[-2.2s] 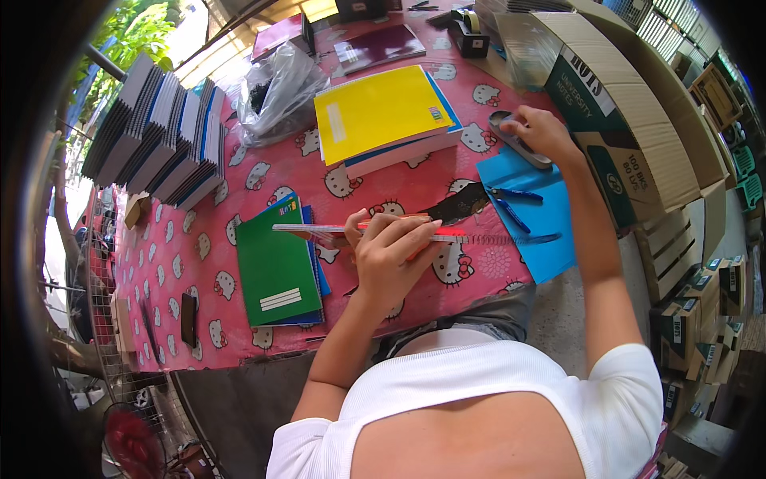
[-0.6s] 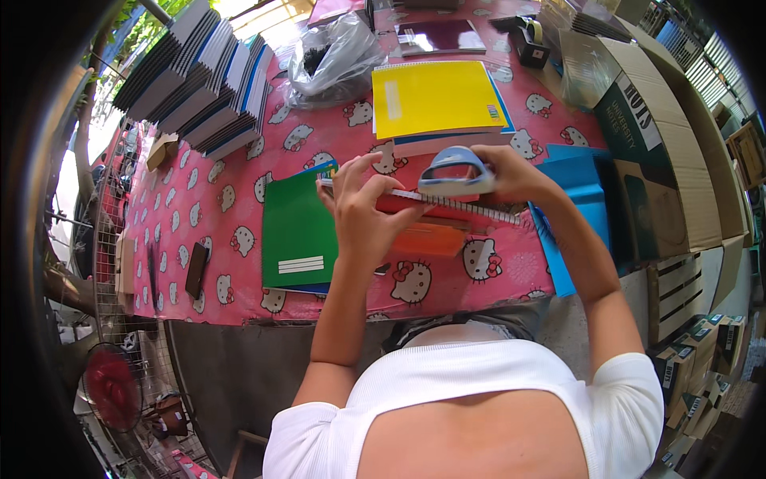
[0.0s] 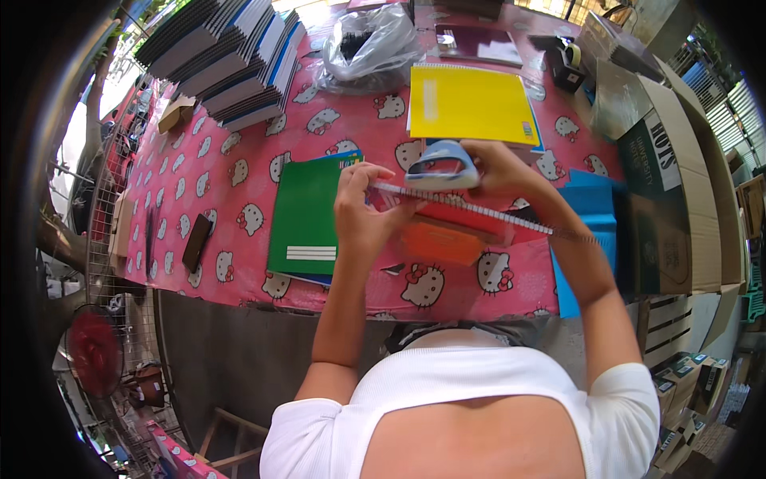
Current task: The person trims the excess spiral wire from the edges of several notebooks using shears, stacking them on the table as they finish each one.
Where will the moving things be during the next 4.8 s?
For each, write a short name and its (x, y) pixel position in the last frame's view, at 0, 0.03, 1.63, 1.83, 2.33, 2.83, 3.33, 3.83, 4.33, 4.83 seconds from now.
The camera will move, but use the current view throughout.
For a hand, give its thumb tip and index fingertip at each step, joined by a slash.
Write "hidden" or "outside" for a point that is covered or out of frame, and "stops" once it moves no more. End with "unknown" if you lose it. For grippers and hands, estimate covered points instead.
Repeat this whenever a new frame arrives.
red spiral notebook: (455, 216) (461, 218) (425, 201) (426, 200) (421, 197) (251, 237) (311, 230) stops
yellow notebook: (472, 105) (472, 105) (472, 105) (472, 105) (472, 105) (472, 105) (476, 93) (473, 94) (467, 142) (449, 193)
blue and grey slipper: (442, 168) (448, 167) (599, 188) stops
blue-handled wire cutters: hidden hidden (503, 289) (505, 291) (496, 279) hidden hidden hidden hidden (620, 248)
left hand: (414, 201)/(384, 177) (415, 201)/(386, 175) (458, 263)/(454, 255) (453, 264)/(455, 254) (414, 234)/(412, 231) (261, 123)/(249, 138) (366, 193)/(346, 176) (433, 178)/(429, 163) (397, 156)/(396, 132) (403, 201)/(370, 166)
right hand: (471, 190)/(450, 154) (471, 184)/(452, 149) (495, 295)/(499, 264) (487, 301)/(493, 268) (500, 269)/(495, 259) (499, 160)/(497, 141) (448, 130)/(443, 120) (453, 122)/(447, 117) (538, 186)/(553, 160) (499, 226)/(509, 201)

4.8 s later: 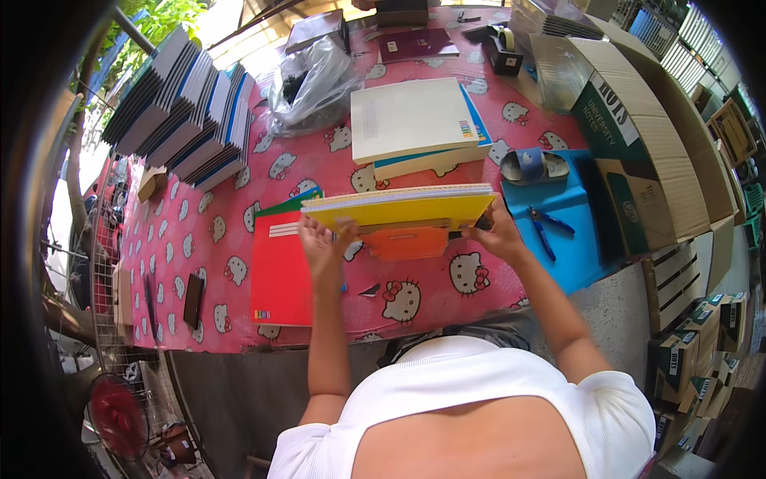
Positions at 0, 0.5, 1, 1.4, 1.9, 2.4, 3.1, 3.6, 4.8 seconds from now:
yellow notebook: (401, 210) (408, 206) (419, 200) (412, 205) (402, 207) (393, 211) (388, 214) (378, 216) (396, 223)
blue and grey slipper: (534, 166) (534, 166) (534, 166) (534, 166) (534, 166) (534, 166) (532, 167) (488, 169) (469, 174)
black spiral wire coil: hidden hidden hidden (512, 207) (500, 219) (500, 217) (511, 227) (505, 225) (474, 215)
left hand: (361, 227)/(326, 202) (456, 223)/(465, 176) (470, 211)/(469, 198) (468, 212)/(464, 203) (470, 217)/(464, 206) (462, 218)/(453, 207) (464, 230)/(453, 211) (458, 227)/(444, 217) (423, 222)/(407, 205)
right hand: (460, 229)/(465, 202) (491, 222)/(495, 214) (598, 163)/(596, 155) (509, 222)/(509, 202) (502, 219)/(498, 208) (494, 222)/(496, 202) (543, 176)/(547, 156) (503, 193)/(500, 158) (484, 200)/(475, 164)

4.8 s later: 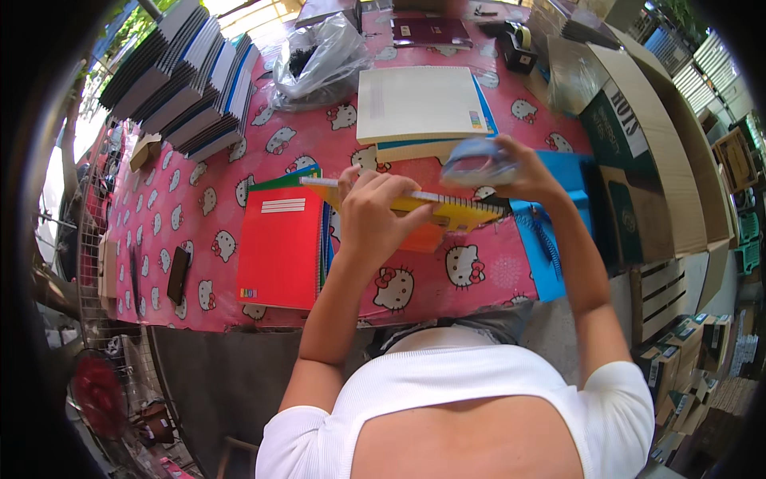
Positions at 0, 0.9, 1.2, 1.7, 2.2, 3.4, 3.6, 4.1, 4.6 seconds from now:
yellow notebook: (413, 205) (411, 205) (412, 202) (407, 200) (407, 201) (366, 207) (365, 208) (272, 229) (269, 235)
blue and grey slipper: (479, 164) (440, 140) (408, 150) (367, 146) (543, 133) (537, 153) stops
blue-handled wire cutters: (543, 237) (543, 237) (543, 237) (543, 237) (543, 237) (449, 275) (442, 288) (541, 211) hidden
orange and cardboard notebook stand: (421, 237) (421, 237) (421, 237) (421, 237) (421, 237) (421, 237) (421, 237) (421, 237) (414, 216)
black spiral wire coil: (481, 206) (467, 194) (443, 188) (424, 181) (418, 176) (428, 206) (427, 206) (222, 234) (237, 241)
left hand: (428, 207)/(414, 188) (381, 196)/(354, 177) (365, 189)/(338, 177) (334, 184)/(311, 165) (336, 171)/(324, 157) (410, 259)/(409, 251) (405, 261)/(406, 257) (223, 277)/(223, 281) (402, 223)/(392, 190)
right hand: (492, 192)/(485, 155) (442, 173)/(425, 138) (421, 168)/(403, 139) (388, 170)/(365, 132) (539, 156)/(553, 139) (451, 291)/(452, 261) (455, 281)/(443, 281) (528, 208)/(538, 194) (420, 134)/(413, 127)

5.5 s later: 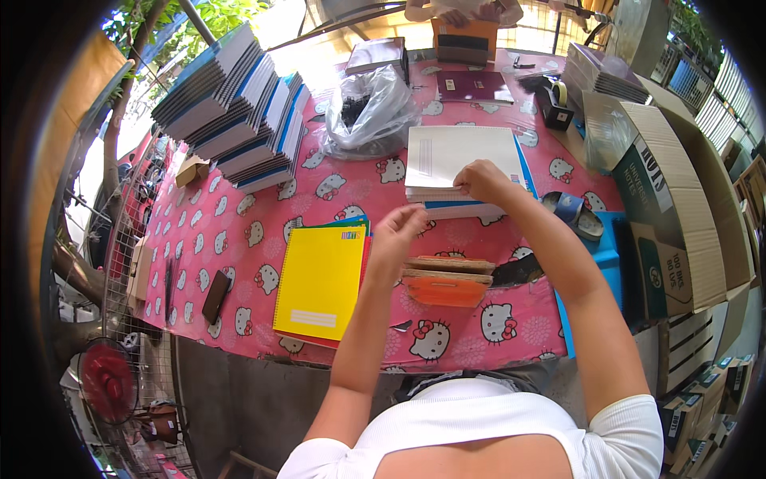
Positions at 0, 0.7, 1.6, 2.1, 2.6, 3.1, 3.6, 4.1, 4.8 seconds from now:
left hand: (423, 214)/(422, 208) (403, 195)/(410, 189) (402, 197)/(408, 190) (409, 181)/(411, 178) (394, 193)/(403, 188) (398, 195)/(408, 188) (401, 196)/(408, 187) (393, 202)/(403, 192) (397, 201)/(407, 191)

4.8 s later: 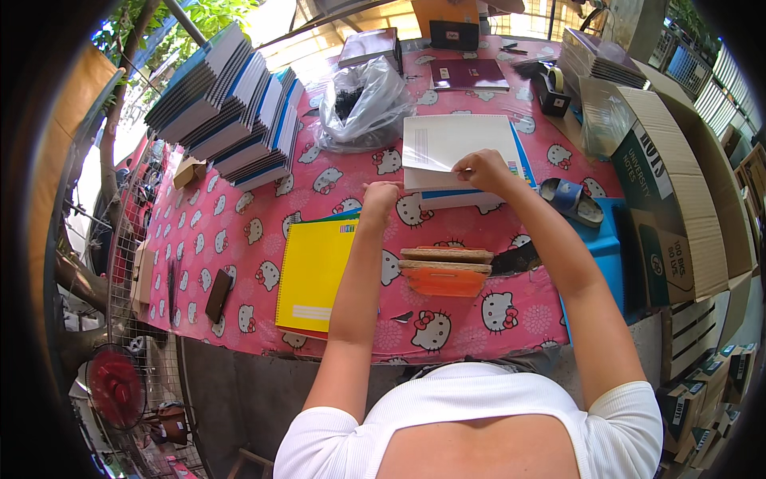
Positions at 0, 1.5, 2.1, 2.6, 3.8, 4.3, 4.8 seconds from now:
white notebook: (458, 145) (462, 144) (461, 123) (458, 124) (423, 252) stops
black spiral wire coil: hidden hidden hidden hidden hidden (552, 262) (534, 270)
left hand: (393, 193)/(402, 183) (409, 153)/(403, 152) (422, 131)/(422, 117) (410, 140)/(404, 130) (499, 263)/(499, 254) (510, 269)/(501, 261) (506, 269)/(499, 257)
right hand: (461, 177)/(454, 170) (467, 169)/(464, 159) (479, 159)/(483, 129) (496, 154)/(506, 134) (622, 212)/(627, 208) (551, 268)/(552, 253) (540, 282)/(533, 271)

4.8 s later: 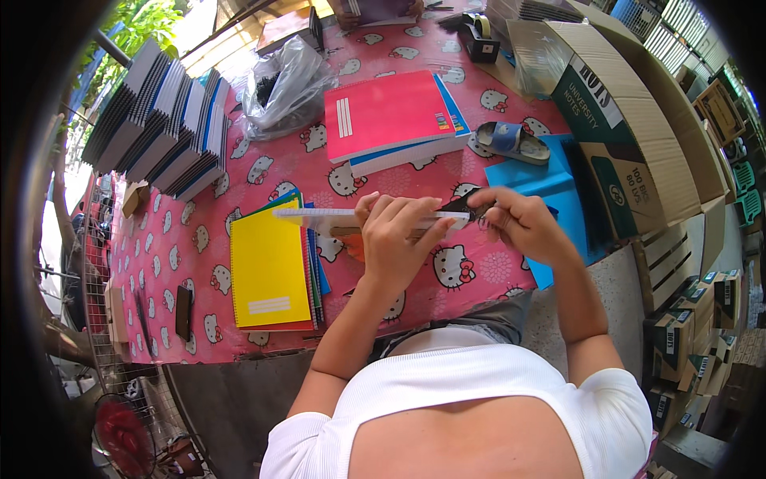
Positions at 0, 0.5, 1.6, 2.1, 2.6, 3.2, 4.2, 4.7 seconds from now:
white notebook: (357, 219) (359, 219) (353, 224) (365, 218) (385, 215) (385, 219) (385, 216) (369, 215)
blue and grey slipper: (512, 141) (512, 141) (563, 153) (478, 185) (419, 183) (401, 173) (336, 164) (520, 143)
black spiral wire coil: (478, 216) (476, 217) (483, 226) (474, 225) (450, 211) (431, 209) (401, 201) (386, 190)
left hand: (446, 219)/(435, 207) (444, 224)/(435, 214) (433, 231)/(418, 220) (429, 224)/(408, 194) (391, 221)/(370, 206) (369, 215)/(344, 200) (310, 209)/(287, 191) (312, 191)/(295, 179)
right hand: (487, 228)/(477, 216) (471, 219)/(469, 209) (503, 169)/(500, 145) (480, 208)/(458, 174) (450, 206)/(424, 168) (423, 201)/(386, 170) (376, 172)/(356, 151) (531, 168)/(550, 161)

